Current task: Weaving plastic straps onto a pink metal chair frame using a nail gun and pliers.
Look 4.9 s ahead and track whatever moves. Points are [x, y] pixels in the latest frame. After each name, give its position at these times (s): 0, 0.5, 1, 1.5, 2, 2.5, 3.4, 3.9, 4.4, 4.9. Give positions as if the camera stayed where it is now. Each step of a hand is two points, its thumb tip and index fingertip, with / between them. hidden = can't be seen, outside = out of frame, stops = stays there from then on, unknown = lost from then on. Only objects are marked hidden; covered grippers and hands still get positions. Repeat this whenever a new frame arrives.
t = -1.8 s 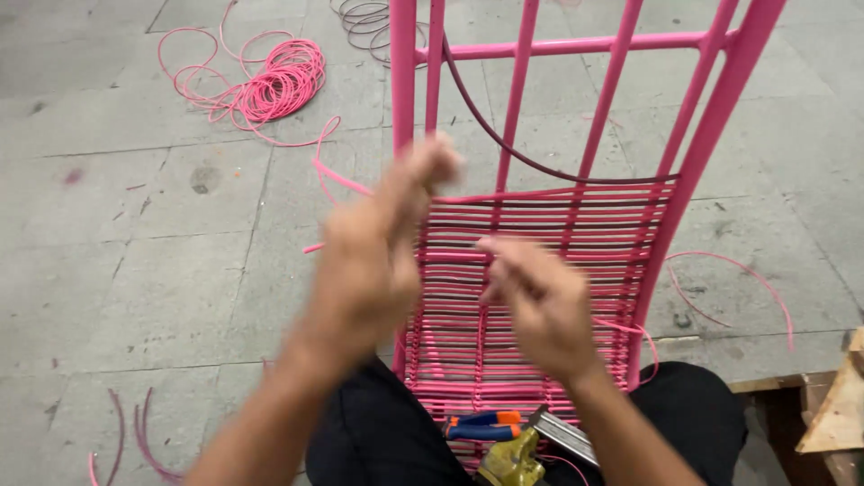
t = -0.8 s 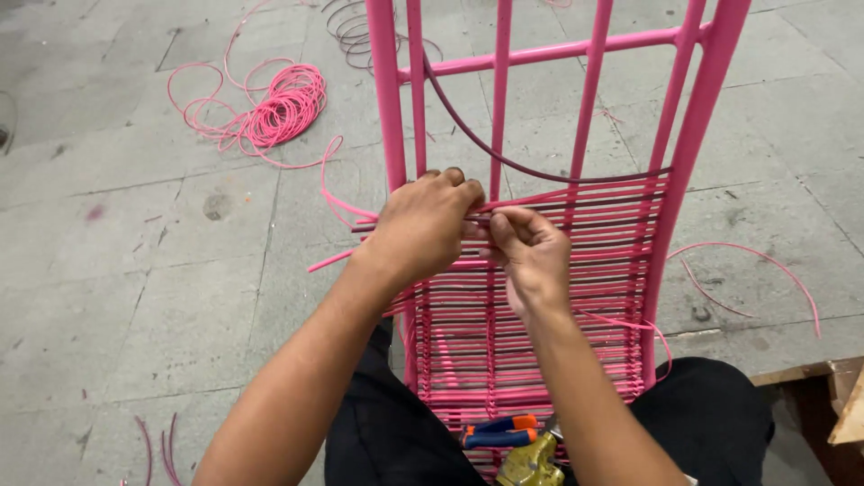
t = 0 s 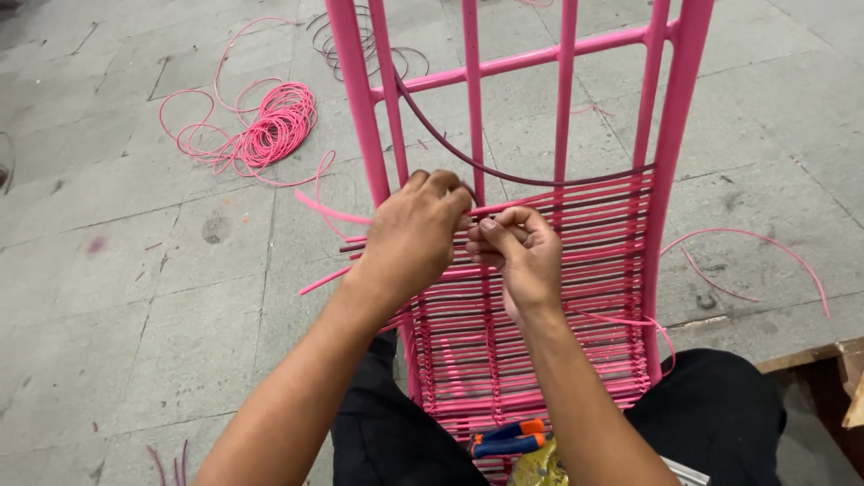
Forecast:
yellow pneumatic nail gun: [540, 471] [540, 471] [540, 471] [540, 471] [541, 468] [538, 457] [549, 286] [535, 276] stops
pink plastic strap: [337, 215] [339, 212] [345, 221] [334, 212] [336, 213] [331, 202] [323, 193] stops
short dark purple strap piece: [473, 224] [470, 224] [479, 220] [485, 211] [488, 205] [486, 197] [481, 195] hidden hidden hidden
left hand: [463, 219]/[462, 209] [459, 222]/[458, 210] [468, 214]/[470, 209] [465, 212]/[464, 213] [473, 204]/[470, 198] [467, 197]/[464, 196] [462, 195]/[462, 189] [452, 199]/[461, 185] stops
right hand: [489, 221]/[495, 222] [487, 220]/[500, 213] [498, 220]/[519, 213] [509, 288]/[509, 281] [535, 445]/[529, 415] outside/[559, 421] [508, 331]/[514, 325] [486, 326]/[497, 335] [499, 339]/[493, 324] [489, 335]/[495, 323]

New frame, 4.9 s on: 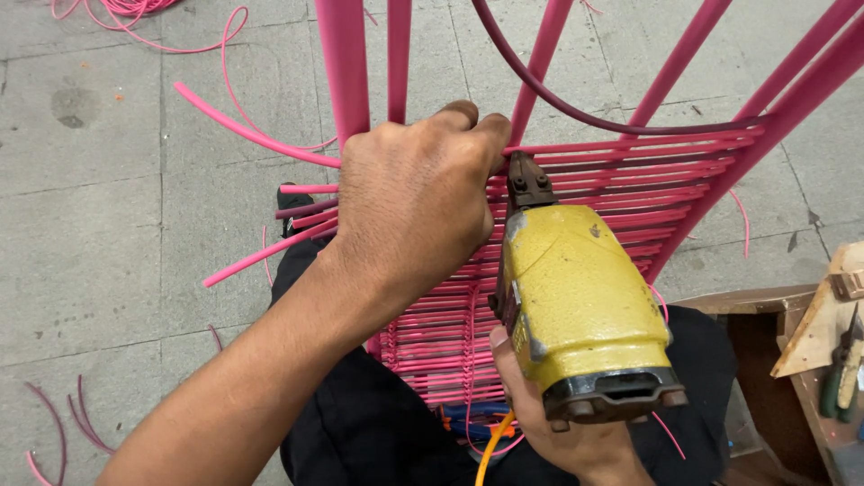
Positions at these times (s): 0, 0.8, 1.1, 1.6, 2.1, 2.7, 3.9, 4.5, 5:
yellow pneumatic nail gun: [581, 297] [585, 296] [592, 276] [604, 316] [600, 314] [592, 311] [489, 478] [604, 313] [585, 307]
pink plastic strap: [254, 136] [264, 137] [270, 137] [275, 142] [278, 146] [281, 142] [255, 167] [231, 153] [247, 160]
left hand: [474, 160]/[487, 137] [478, 162]/[487, 142] [467, 164]/[489, 141] [478, 170]/[496, 145] [479, 171]/[494, 140] [491, 165]/[499, 135] [501, 160]/[499, 150] [483, 179]/[477, 174] [475, 193]/[469, 183]
right hand: [495, 346]/[505, 332] [498, 343]/[509, 327] [507, 320]/[519, 294] [513, 344]/[531, 307] [507, 344]/[524, 305] [504, 342]/[522, 313] outside/[516, 416] [518, 349]/[538, 318] [518, 358]/[521, 324]

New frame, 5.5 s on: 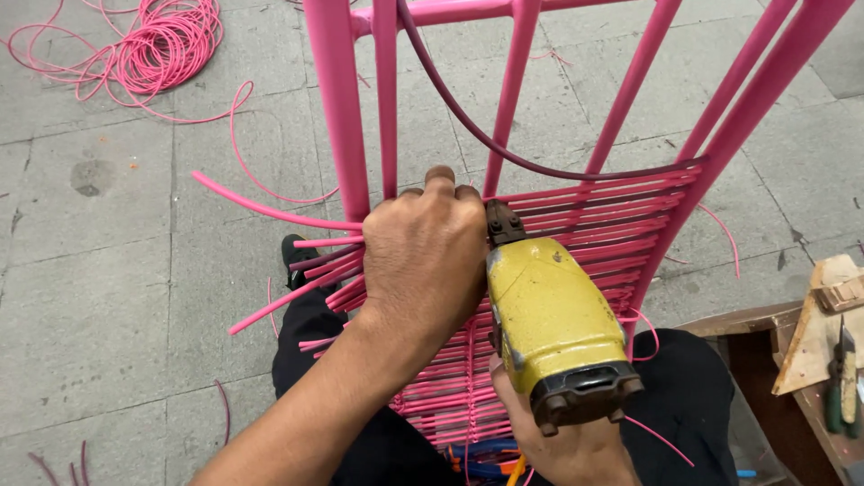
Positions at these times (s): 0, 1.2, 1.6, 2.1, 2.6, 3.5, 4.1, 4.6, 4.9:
yellow pneumatic nail gun: [553, 313] [504, 434] [481, 476] outside outside outside outside outside outside
long dark purple strap: [543, 170] [543, 170] [543, 170] [543, 170] [543, 170] [540, 196] stops
pink plastic strap: [273, 212] [283, 216] [266, 240] [296, 236] stops
short dark purple strap piece: hidden [495, 206] [453, 238] [484, 283] [516, 329] [498, 208] [496, 214] [500, 210] [507, 212]
left hand: [465, 229]/[453, 219] [466, 217]/[462, 204] [433, 234]/[418, 229] [143, 336]/[147, 332] [519, 364]/[507, 356] [480, 226]/[471, 207] [465, 228]/[462, 217] [449, 233]/[459, 215] [469, 229]/[460, 229]
right hand: [509, 365]/[510, 334] [516, 483]/[517, 381] outside/[504, 440] [510, 480]/[499, 425] [532, 321]/[519, 309] [510, 203]/[520, 203] [509, 217]/[523, 212] [491, 423]/[487, 402] outside/[474, 465]

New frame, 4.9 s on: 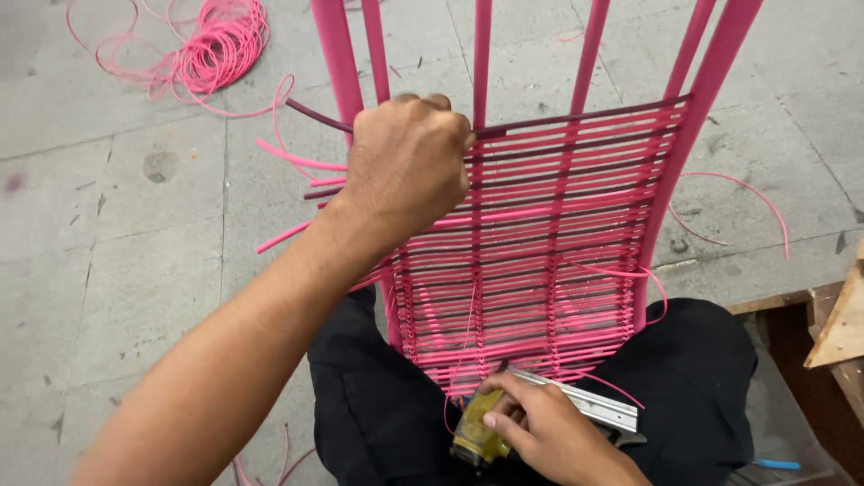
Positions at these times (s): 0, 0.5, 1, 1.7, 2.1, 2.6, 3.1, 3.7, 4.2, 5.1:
yellow pneumatic nail gun: [483, 427] [486, 425] [486, 425] [486, 412] [483, 400] [575, 222] [550, 211] [547, 216] [537, 202] [532, 305]
long dark purple strap: [524, 123] [524, 120] [500, 114] [525, 108] [526, 112] [523, 102] [515, 102] [520, 103] [528, 114] [528, 116]
short dark purple strap piece: [491, 134] [472, 134] [474, 128] [488, 118] [488, 125] [488, 118] hidden hidden hidden [482, 128]
left hand: [457, 152]/[450, 153] [465, 136]/[453, 135] [464, 127]/[458, 125] [475, 111]/[458, 125] [473, 114]/[460, 128] [474, 116]/[462, 130] [454, 129]/[457, 131] [454, 126]/[459, 126] [466, 128]/[459, 130] [466, 130]/[467, 127]
right hand: [488, 419]/[476, 390] [526, 194]/[525, 178] [484, 117]/[485, 107] [510, 450]/[509, 365] [521, 452]/[519, 372] [506, 293]/[519, 257] [494, 269]/[505, 290] [489, 277]/[506, 272] [494, 282]/[498, 277] [526, 365]/[511, 333]

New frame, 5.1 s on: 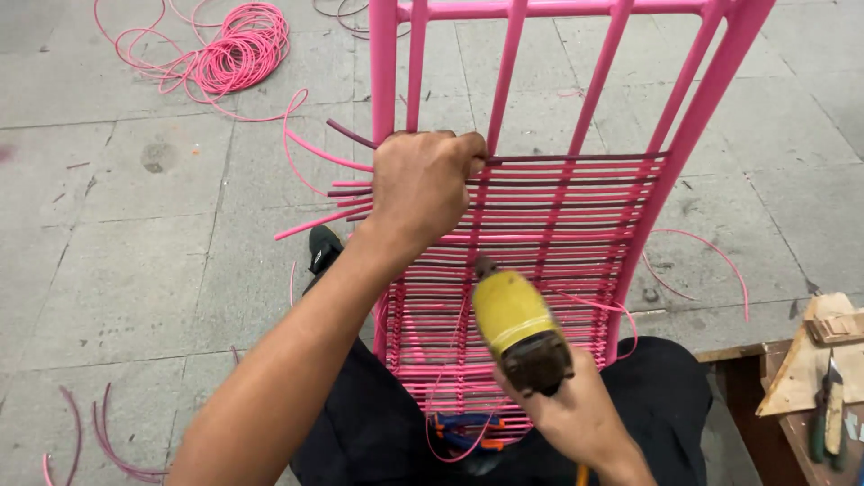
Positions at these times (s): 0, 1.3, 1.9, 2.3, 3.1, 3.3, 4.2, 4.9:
yellow pneumatic nail gun: [517, 324] [518, 420] [514, 432] [514, 428] [567, 310] [558, 280] [536, 255] [529, 252]
left hand: [478, 163]/[479, 161] [465, 160]/[497, 144] [462, 158]/[470, 156] stops
right hand: [506, 378]/[495, 348] [439, 419]/[437, 409] [529, 475]/[540, 434] [528, 482]/[540, 407] [522, 377]/[533, 362] [497, 337]/[509, 329] [477, 299]/[486, 298] [477, 305]/[484, 300]

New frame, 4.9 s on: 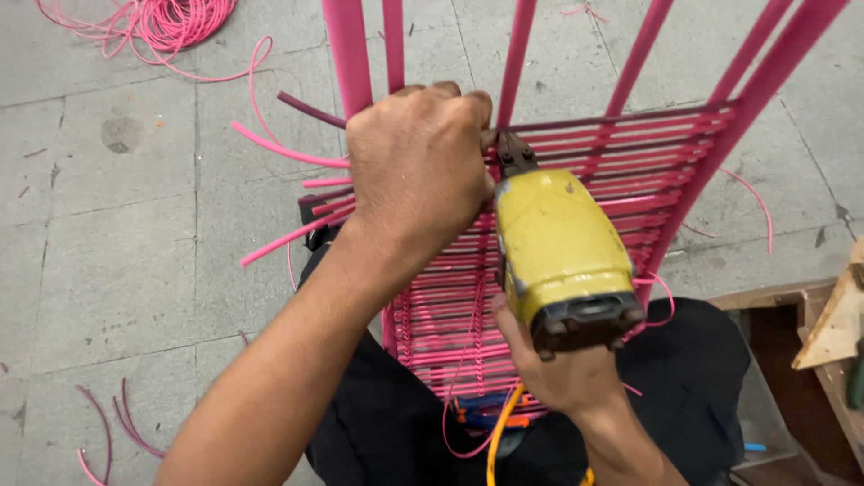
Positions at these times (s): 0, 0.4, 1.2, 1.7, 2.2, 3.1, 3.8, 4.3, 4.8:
yellow pneumatic nail gun: [560, 250] [525, 304] [539, 454] outside stops
long dark purple strap: [556, 124] [558, 137] [572, 146] [644, 124] [578, 145] stops
left hand: [482, 141]/[474, 132] [485, 143]/[475, 147] [484, 162]/[489, 145] [471, 145]/[475, 96] [583, 437]/[600, 376] [324, 356]/[333, 335] [249, 344]/[257, 328] [268, 344]/[271, 330] [331, 340]/[326, 336]
right hand: [496, 309]/[504, 301] [509, 362]/[522, 298] [554, 459]/[549, 402] [478, 137]/[485, 131] [576, 476]/[575, 464] unknown

